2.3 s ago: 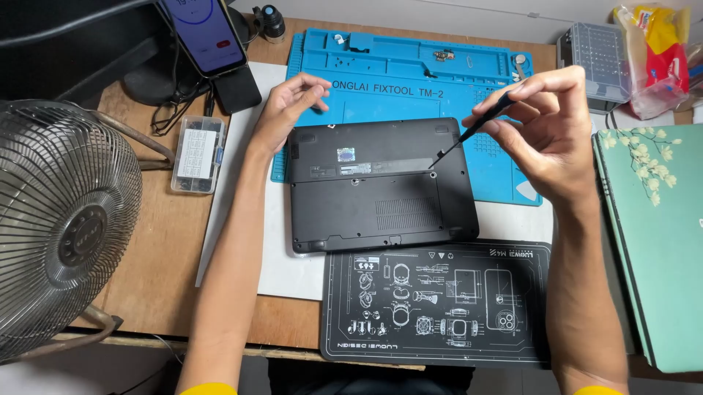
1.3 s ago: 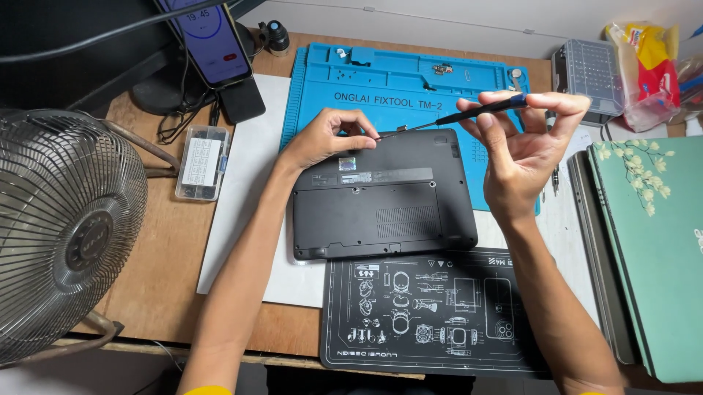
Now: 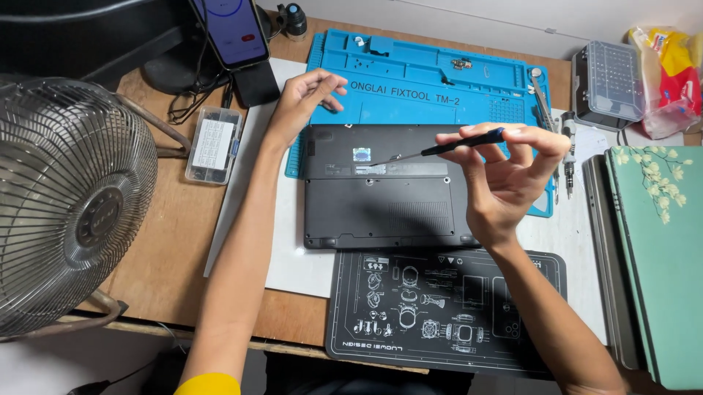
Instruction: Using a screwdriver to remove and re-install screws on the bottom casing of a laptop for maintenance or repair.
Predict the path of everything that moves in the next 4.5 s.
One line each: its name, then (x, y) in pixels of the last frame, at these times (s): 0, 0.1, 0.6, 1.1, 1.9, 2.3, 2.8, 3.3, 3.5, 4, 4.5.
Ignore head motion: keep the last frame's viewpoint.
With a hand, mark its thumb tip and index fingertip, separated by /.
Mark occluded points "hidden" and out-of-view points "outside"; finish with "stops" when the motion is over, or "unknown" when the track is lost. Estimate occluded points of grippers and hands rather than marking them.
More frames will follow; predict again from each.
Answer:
black precision screwdriver with blue cap: (437, 150) (426, 164) (329, 243) (297, 243) (304, 238) (326, 207) (325, 171) (295, 160) (283, 151) (294, 139) (295, 138)
right hand: (460, 147)/(514, 140) (444, 163)/(490, 157) (340, 249)/(349, 242) (311, 249)/(305, 240) (302, 257)/(299, 247) (335, 216)/(352, 192) (340, 176)/(355, 168) (287, 170)/(305, 148) (277, 155)/(284, 146) (295, 144)/(286, 131) (289, 146)/(292, 135)

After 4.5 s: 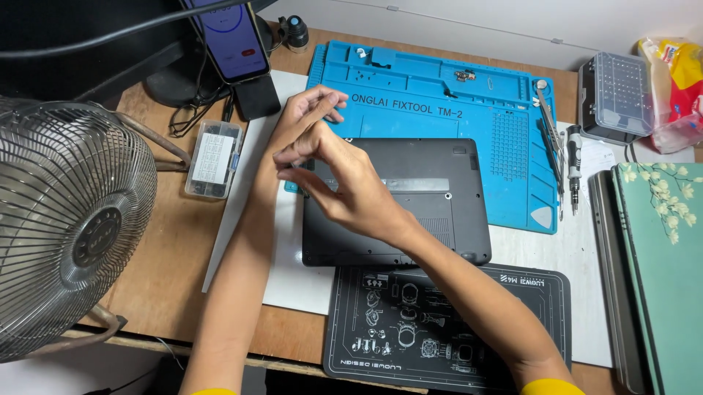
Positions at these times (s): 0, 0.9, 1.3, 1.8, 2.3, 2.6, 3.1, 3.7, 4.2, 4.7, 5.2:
black precision screwdriver with blue cap: (292, 165) (292, 163) (294, 163) (313, 157) (434, 175) (467, 178) (466, 161) (415, 110) (445, 108) (463, 106) (459, 108)
left hand: (336, 96)/(347, 99) (335, 96)/(348, 103) (335, 97)/(347, 102) (335, 96)/(347, 101) (339, 100)/(350, 104) (340, 101)/(350, 104) (341, 104)/(351, 103) (356, 134)/(358, 134) (357, 132)/(356, 137) (354, 123)/(353, 128) (354, 123)/(353, 128)
right hand: (286, 172)/(288, 162) (293, 172)/(289, 156) (288, 171)/(296, 159) (315, 165)/(321, 141) (450, 172)/(499, 158) (486, 171)/(541, 160) (490, 151)/(541, 142) (434, 102)/(477, 90) (463, 100)/(504, 91) (472, 94)/(505, 78) (461, 98)/(494, 84)

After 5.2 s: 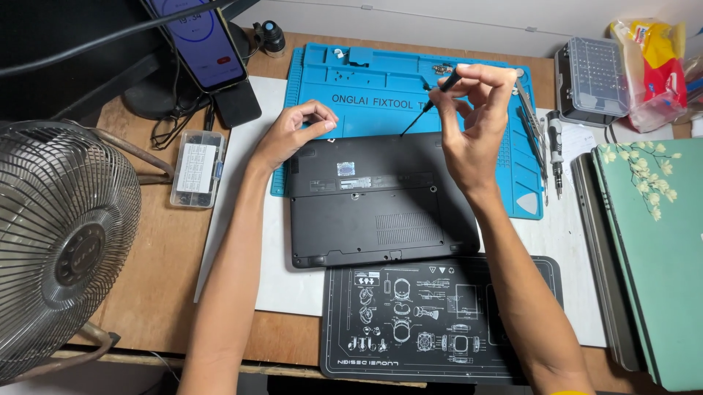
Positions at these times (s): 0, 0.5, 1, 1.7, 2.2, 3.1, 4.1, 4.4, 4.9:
black precision screwdriver with blue cap: (433, 101) (453, 94) (505, 84) (445, 96) (388, 115) (389, 120) (388, 122) (387, 125) (396, 121)
left hand: (334, 124)/(334, 128) (333, 123)/(333, 128) (325, 114)/(322, 133) (333, 124)/(333, 126) (336, 126)/(335, 124) (335, 124)/(335, 132) (338, 138)/(334, 141) (340, 149)/(335, 147) (341, 146)/(337, 148)
right hand: (435, 92)/(464, 75) (461, 78)/(501, 59) (521, 65)/(557, 46) (467, 82)/(501, 47) (404, 113)/(414, 105) (403, 117)/(420, 108) (402, 117)/(405, 101) (400, 120)/(410, 102) (414, 115)/(458, 89)

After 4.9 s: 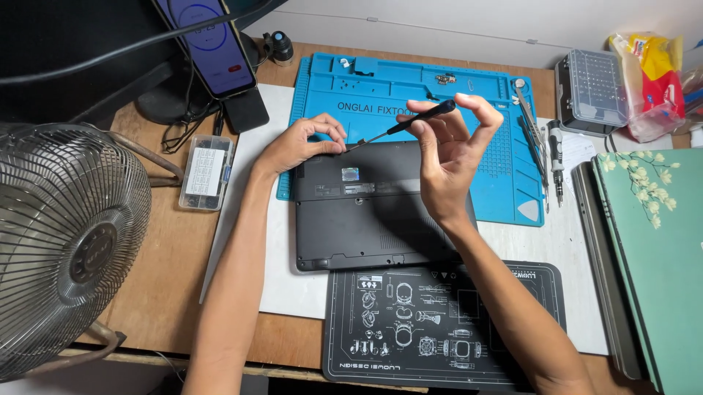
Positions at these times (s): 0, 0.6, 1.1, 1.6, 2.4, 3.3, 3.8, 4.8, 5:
black precision screwdriver with blue cap: (400, 127) (394, 130) (394, 130) (415, 118) (403, 128) (511, 93) (505, 95) (500, 100) (497, 96)
left hand: (346, 152)/(343, 153) (347, 157)/(341, 153) (346, 157)/(341, 153) (346, 159)/(346, 143) (345, 152)/(344, 152) (338, 128)/(350, 123) stops
right hand: (418, 122)/(460, 97) (411, 127)/(447, 108) (409, 129)/(445, 115) (440, 109)/(482, 101) (420, 121)/(460, 110) (530, 75)/(561, 59) (521, 79)/(549, 63) (517, 73)/(542, 65) (523, 74)/(536, 61)

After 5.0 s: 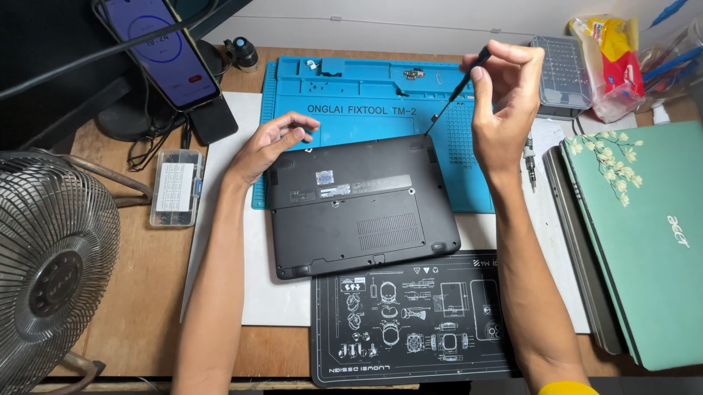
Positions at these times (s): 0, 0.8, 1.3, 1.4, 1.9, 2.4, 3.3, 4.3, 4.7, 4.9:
black precision screwdriver with blue cap: (458, 90) (455, 94) (451, 95) (434, 95) (399, 112) (383, 117) (284, 115) (291, 110) (294, 111) (297, 110)
left hand: (304, 132)/(318, 128) (305, 132)/(318, 130) (304, 132)/(318, 129) (304, 132)/(318, 129) (307, 131)/(318, 126) (302, 132)/(318, 126) (291, 126)/(306, 130) (302, 131)/(313, 139) stops
right hand: (481, 66)/(491, 53) (476, 68)/(488, 57) (458, 74)/(482, 60) (448, 79)/(478, 67) (404, 101)/(427, 79) (401, 107)/(428, 89) (279, 99)/(287, 86) (284, 92)/(287, 81) (286, 89)/(294, 76) (287, 85)/(304, 59)

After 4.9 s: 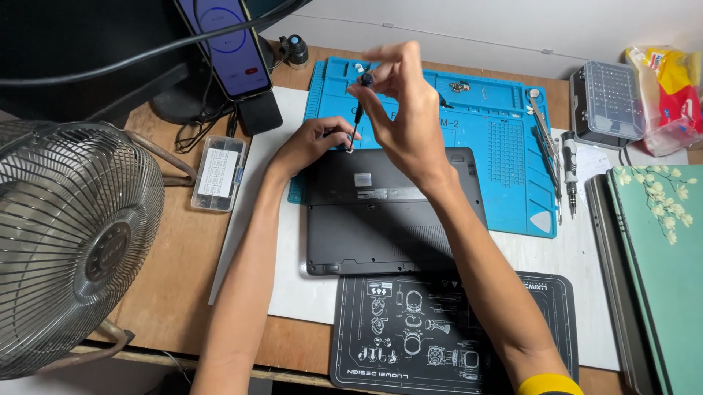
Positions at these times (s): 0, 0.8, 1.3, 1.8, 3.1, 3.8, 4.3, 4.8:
black precision screwdriver with blue cap: (359, 111) (360, 99) (359, 96) (356, 97) (348, 109) (354, 97) (364, 89) (376, 90)
right hand: (352, 86)/(376, 63) (361, 62)/outside (359, 59)/(401, 4) (355, 57)/(388, 9) (339, 85)/(361, 75) (358, 79)/(373, 54) (369, 73)/(390, 44) (383, 74)/(410, 45)

